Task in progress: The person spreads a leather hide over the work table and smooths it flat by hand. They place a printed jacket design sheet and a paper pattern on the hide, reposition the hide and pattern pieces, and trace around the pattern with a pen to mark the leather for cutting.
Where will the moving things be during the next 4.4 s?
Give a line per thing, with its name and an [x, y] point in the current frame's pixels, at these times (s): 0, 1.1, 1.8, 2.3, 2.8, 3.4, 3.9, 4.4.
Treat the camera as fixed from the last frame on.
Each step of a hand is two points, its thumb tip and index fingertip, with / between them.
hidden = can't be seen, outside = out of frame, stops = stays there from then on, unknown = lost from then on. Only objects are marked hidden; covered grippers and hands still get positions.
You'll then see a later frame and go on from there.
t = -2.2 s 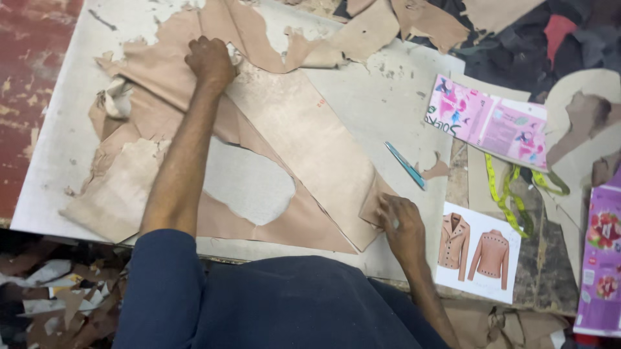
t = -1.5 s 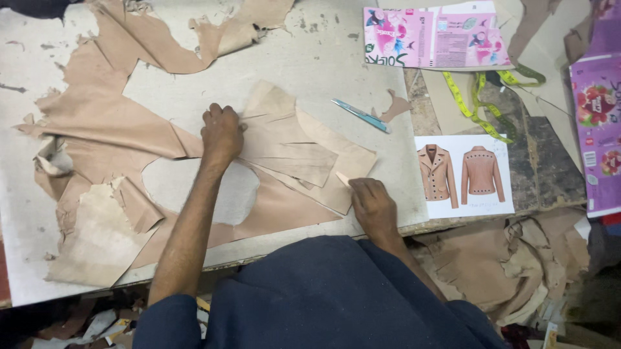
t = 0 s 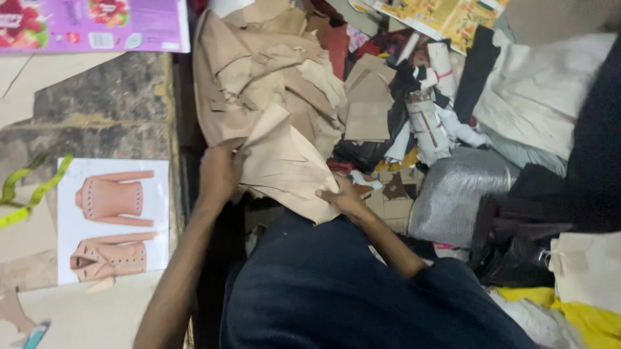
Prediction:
left hand: [248, 150]/[244, 138] [277, 256]/[275, 237] outside outside outside outside unknown
right hand: [315, 192]/[315, 176] [344, 225]/[346, 218] [233, 277]/[222, 273] [164, 323]/[162, 309] outside [116, 327]/[118, 325] [101, 296]/[71, 297] [90, 293]/[61, 294]

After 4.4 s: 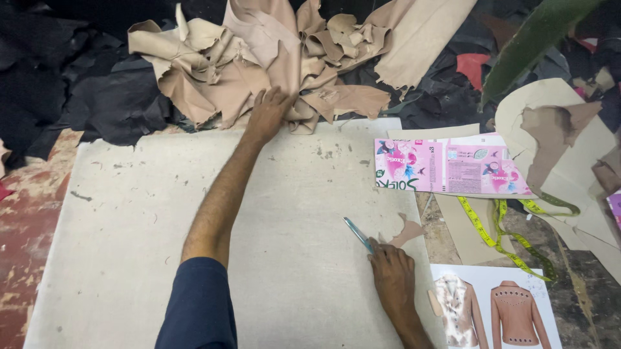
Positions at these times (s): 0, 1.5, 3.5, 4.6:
large tan leather hide with narrow slit: [269, 48] [144, 74] [235, 251] [245, 279]
teal cutting knife: [359, 236] [470, 240] stops
left hand: [289, 113]/[294, 87] outside unknown
right hand: [373, 260]/[376, 241] [411, 292]/[416, 271] [383, 253]/[378, 237] [401, 296]/[413, 298]

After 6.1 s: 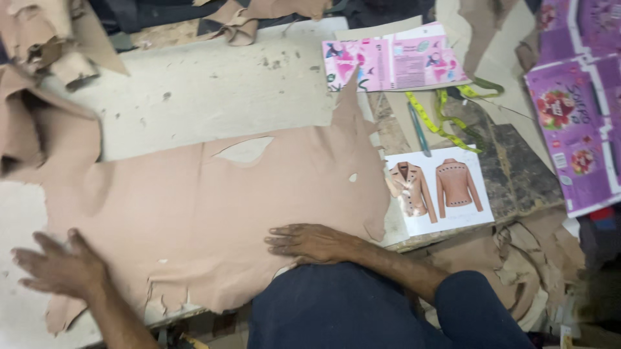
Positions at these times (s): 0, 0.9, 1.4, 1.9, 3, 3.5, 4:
large tan leather hide with narrow slit: [204, 213] [198, 206] [220, 207] [230, 208] [192, 213] [199, 204] [177, 207]
left hand: [73, 227]/[33, 233] [83, 225]/[66, 239] [76, 225]/[69, 229] [56, 224]/[50, 227] [50, 237]/[46, 239] unknown
right hand: [293, 267]/[268, 245] [311, 180]/[326, 149] [314, 179]/[328, 148] [314, 174]/[333, 143] [345, 209]/[360, 178] [350, 207]/[363, 180] [447, 204]/[470, 191]

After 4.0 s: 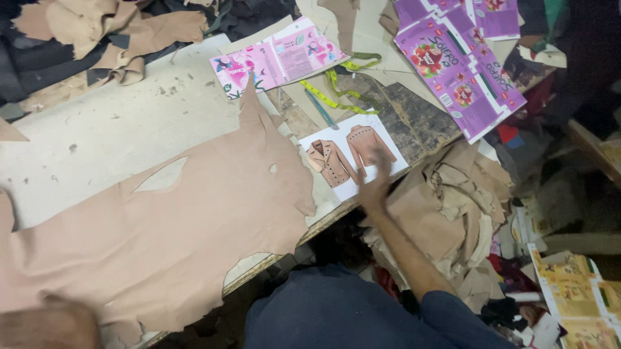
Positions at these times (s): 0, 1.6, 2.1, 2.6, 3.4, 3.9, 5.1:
purple Solero cardboard pattern: [460, 76] [335, 72] [200, 127] [170, 145] [220, 143] [212, 151] [220, 152]
left hand: [86, 276]/[26, 295] [312, 167]/[262, 104] [208, 167]/[201, 163] [159, 182]/[157, 172] [182, 187]/[178, 171] [177, 200]/[166, 186] [203, 229]/[182, 205]

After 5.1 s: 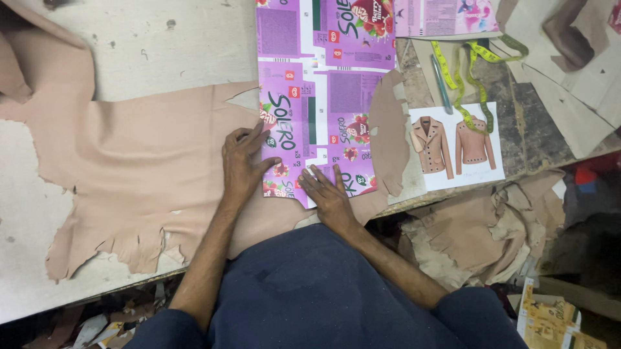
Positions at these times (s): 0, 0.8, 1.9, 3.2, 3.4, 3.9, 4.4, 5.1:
left hand: [279, 165]/[267, 131] [293, 168]/[289, 137] [289, 173]/[282, 133] [286, 175]/[280, 135] [287, 174]/[281, 136] [316, 187]/[310, 144] [336, 184]/[312, 134] [339, 182]/[311, 135]
right hand: [320, 194]/[301, 178] [356, 192]/[374, 165] [360, 189]/[374, 178] [356, 194]/[370, 173] [356, 194]/[368, 175] [358, 193]/[366, 172] [364, 191]/[368, 171] [363, 189]/[367, 169]

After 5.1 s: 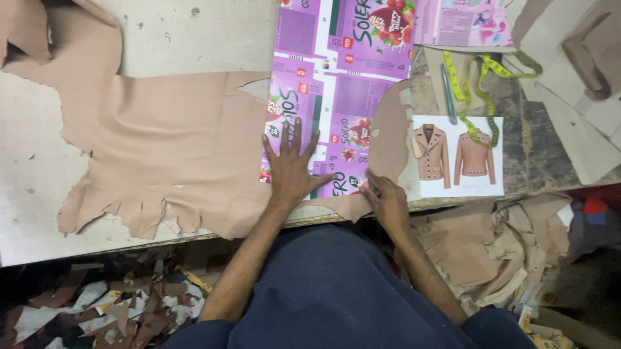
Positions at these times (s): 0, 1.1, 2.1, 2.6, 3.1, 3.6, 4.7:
small pale tailor's chalk: [417, 147] [372, 176] [367, 173] [377, 124] [372, 125] [378, 209] [298, 189]
left hand: [338, 179]/[317, 131] [310, 162]/[291, 129] [310, 162]/[286, 125] [345, 164]/[333, 132] [355, 171]/[337, 127] [355, 171]/[338, 130] [295, 177]/[325, 126]
right hand: [361, 189]/[368, 170] [371, 176]/[373, 169] [361, 175]/[362, 166] [375, 129]/[379, 116] [363, 131]/[371, 121] [377, 212]/[376, 198] [307, 201]/[300, 195]

